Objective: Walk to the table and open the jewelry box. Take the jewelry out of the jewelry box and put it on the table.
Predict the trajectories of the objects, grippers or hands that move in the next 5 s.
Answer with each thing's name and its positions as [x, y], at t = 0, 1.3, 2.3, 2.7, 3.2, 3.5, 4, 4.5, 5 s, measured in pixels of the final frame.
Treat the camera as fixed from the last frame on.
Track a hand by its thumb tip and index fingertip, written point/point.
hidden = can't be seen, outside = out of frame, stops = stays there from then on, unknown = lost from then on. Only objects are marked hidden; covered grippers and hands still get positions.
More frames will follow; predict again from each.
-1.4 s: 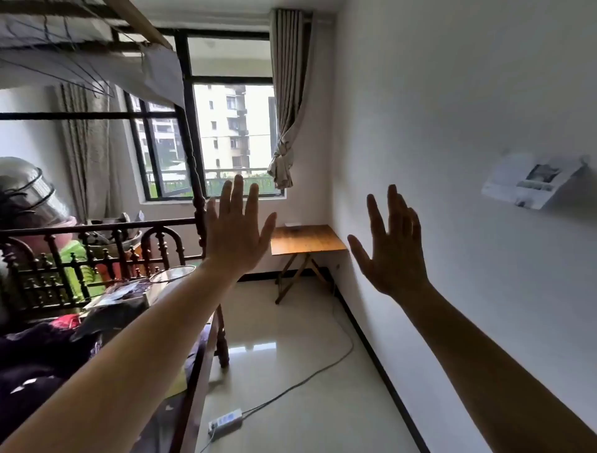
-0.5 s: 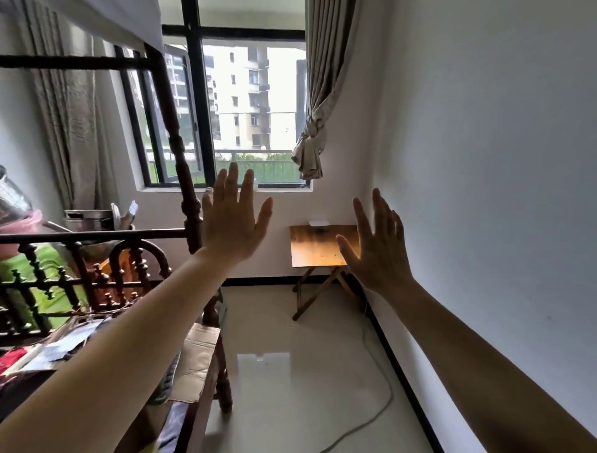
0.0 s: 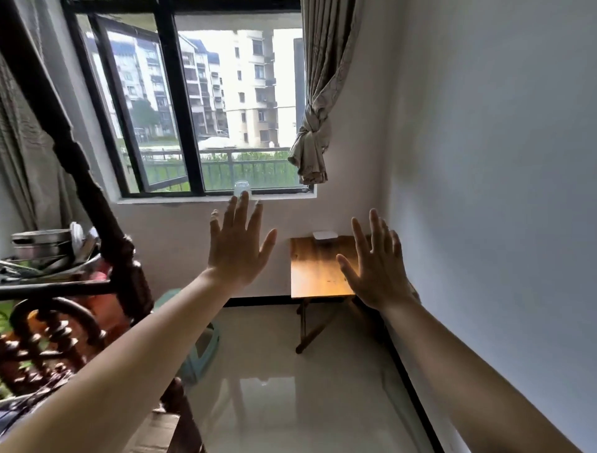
clear jewelry box with white lid: [325, 235] [325, 235] [325, 235] [325, 235] [331, 245] [332, 251] stops
left hand: [274, 228]/[257, 200] [310, 190]/[308, 183] [317, 228]/[315, 227] [318, 234]/[313, 232] [324, 244]/[320, 242] [327, 250]/[324, 247] [326, 249]/[327, 245] [324, 239]/[325, 242] [321, 246]/[322, 248]
right hand: [339, 255]/[356, 218] [331, 192]/[340, 182] [333, 231]/[342, 229] [333, 236]/[341, 233] [336, 247]/[344, 245] [338, 253]/[345, 253] stops

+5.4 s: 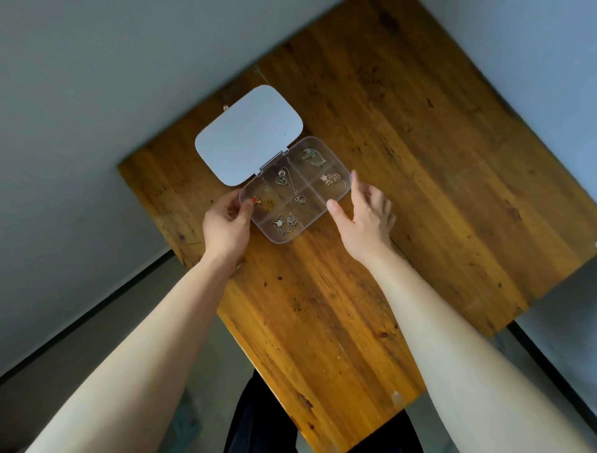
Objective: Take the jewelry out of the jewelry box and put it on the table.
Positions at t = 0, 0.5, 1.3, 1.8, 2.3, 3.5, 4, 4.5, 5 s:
clear jewelry box with white lid: [285, 177] [268, 176] [275, 182] stops
gold chain with red pendant: [263, 203] [263, 203] [257, 204] [251, 204] [246, 203] [347, 278] stops
silver necklace with heart pendant: [287, 182] [287, 182] [269, 181] [277, 178] [362, 191] [407, 255] hidden hidden hidden
left hand: [247, 197]/[249, 188] [237, 199]/[233, 189] [253, 202]/[254, 193] [249, 199]/[251, 197] [242, 207]/[246, 207] [312, 265]/[316, 261] [299, 240]/[282, 225] [291, 239]/[284, 227] [294, 238]/[285, 235]
right hand: [333, 201]/[356, 171] [311, 194]/[333, 162] [280, 193]/[286, 186] [291, 180]/[294, 183] [404, 171]/[392, 169] [414, 253]/[410, 247] [357, 214]/[346, 194] [326, 198]/[313, 175] [326, 190]/[320, 188]

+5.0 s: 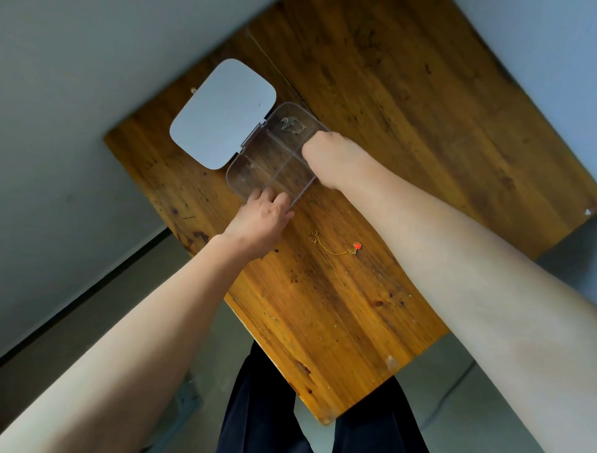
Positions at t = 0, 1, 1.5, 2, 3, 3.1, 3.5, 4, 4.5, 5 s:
silver necklace with round pendant: hidden [278, 210] [303, 199] [343, 182] [354, 210] stops
pale gold chain with star charm: hidden [309, 190] [358, 176] [472, 163] [416, 184] stops
thin silver chain with small charm: [292, 125] [292, 125] [292, 125] [292, 125] [292, 125] [292, 125] [292, 125] [303, 130] [315, 136] [331, 143]
left hand: [291, 209]/[281, 206] [277, 180]/[270, 206] [245, 163]/[274, 180] [322, 78]/[339, 123] [361, 171]/[360, 178] [351, 166]/[337, 160] [270, 176]/[256, 142] [258, 182]/[247, 145] stops
right hand: [322, 160]/[316, 158] [313, 184]/[310, 183] [377, 152]/[372, 149] [501, 138]/[497, 123] [455, 173]/[443, 157] [451, 156]/[439, 141] [333, 155]/[320, 146] [314, 146]/[308, 140] [302, 142]/[309, 153] [359, 128]/[355, 128]

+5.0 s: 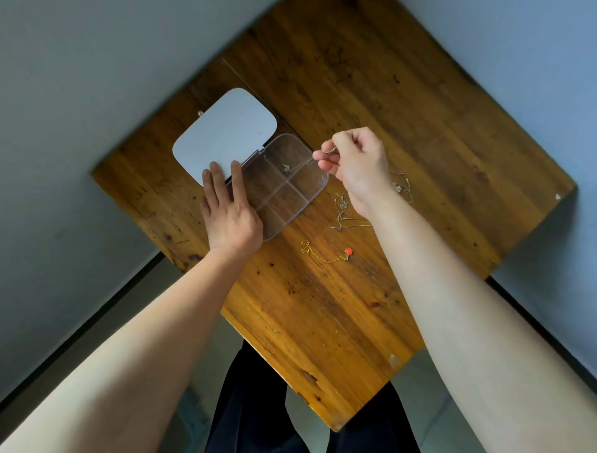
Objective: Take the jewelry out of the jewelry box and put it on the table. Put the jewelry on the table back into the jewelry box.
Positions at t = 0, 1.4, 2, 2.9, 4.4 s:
gold chain with red pendant: [331, 256] [331, 256] [331, 256] [331, 256] [317, 259]
silver necklace with heart pendant: [399, 241] [399, 241] [399, 241] [399, 241] [388, 252]
thin silver chain with small charm: [312, 159] [337, 155] [342, 161] stops
left hand: [248, 204]/[232, 164] [309, 214]/[304, 185] [317, 214]/[304, 185] [333, 276]/[326, 245] [328, 264]/[328, 263]
right hand: [337, 142]/[333, 143] [359, 146]/[353, 138] [375, 180]/[359, 165] [391, 273]/[400, 260] [384, 277]/[387, 280]

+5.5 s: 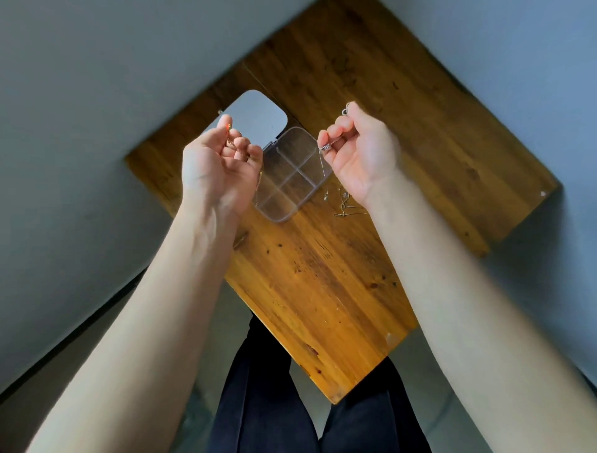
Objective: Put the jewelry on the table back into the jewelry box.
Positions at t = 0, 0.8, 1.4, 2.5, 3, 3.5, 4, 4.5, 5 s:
gold chain with red pendant: [229, 140] [206, 130] [259, 188] stops
silver necklace with heart pendant: [328, 148] [301, 165] [302, 190] stops
silver necklace with round pendant: [346, 205] [346, 205] [346, 205] [346, 205] [346, 205] [375, 202] [333, 126] [269, 95] [257, 110]
pale gold chain with star charm: [396, 179] [396, 179] [396, 179] [396, 179] [396, 179] [387, 175] [399, 129] [350, 129] [327, 123]
left hand: [236, 132]/[238, 118] [209, 127]/[212, 110] [240, 148]/[240, 148] [344, 194]/[349, 189] [356, 211]/[343, 196] [346, 201]/[347, 202] [305, 135]/[312, 134] [237, 89]/[243, 88] [233, 108]/[239, 105]
right hand: [348, 111]/[339, 121] [316, 135]/[307, 141] [302, 165]/[292, 158] [394, 211]/[402, 197] [390, 182]/[408, 169] [393, 180]/[394, 182] [419, 116]/[418, 112] [363, 109]/[359, 109] [338, 103]/[335, 102]

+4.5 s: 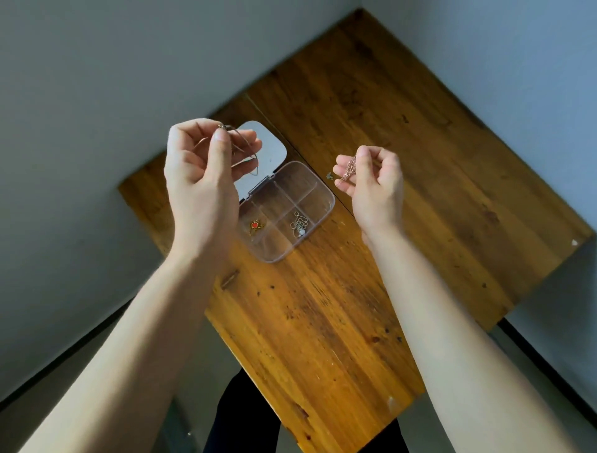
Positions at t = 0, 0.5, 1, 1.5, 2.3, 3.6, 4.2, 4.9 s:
silver necklace with round pendant: [243, 145] [232, 157] [226, 154] [245, 152] [285, 204] [280, 206] stops
pale gold chain with star charm: [351, 168] [326, 160] [294, 186] stops
thin silver chain with small charm: [330, 176] [330, 176] [330, 176] [330, 176] [330, 176] [384, 218] [447, 232] [487, 237]
left hand: [216, 132]/[221, 131] [213, 150]/[220, 147] [187, 118]/[189, 115] [216, 139]/[221, 135] [275, 201]/[283, 208] [353, 231]/[356, 204] [409, 220]/[409, 209] [466, 216]/[454, 206]
right hand: [365, 150]/[361, 149] [337, 142]/[334, 141] [304, 176]/[295, 165] [333, 202]/[337, 188] [332, 203]/[336, 189] [409, 230]/[405, 231] [478, 241]/[471, 240] [509, 257]/[505, 250]

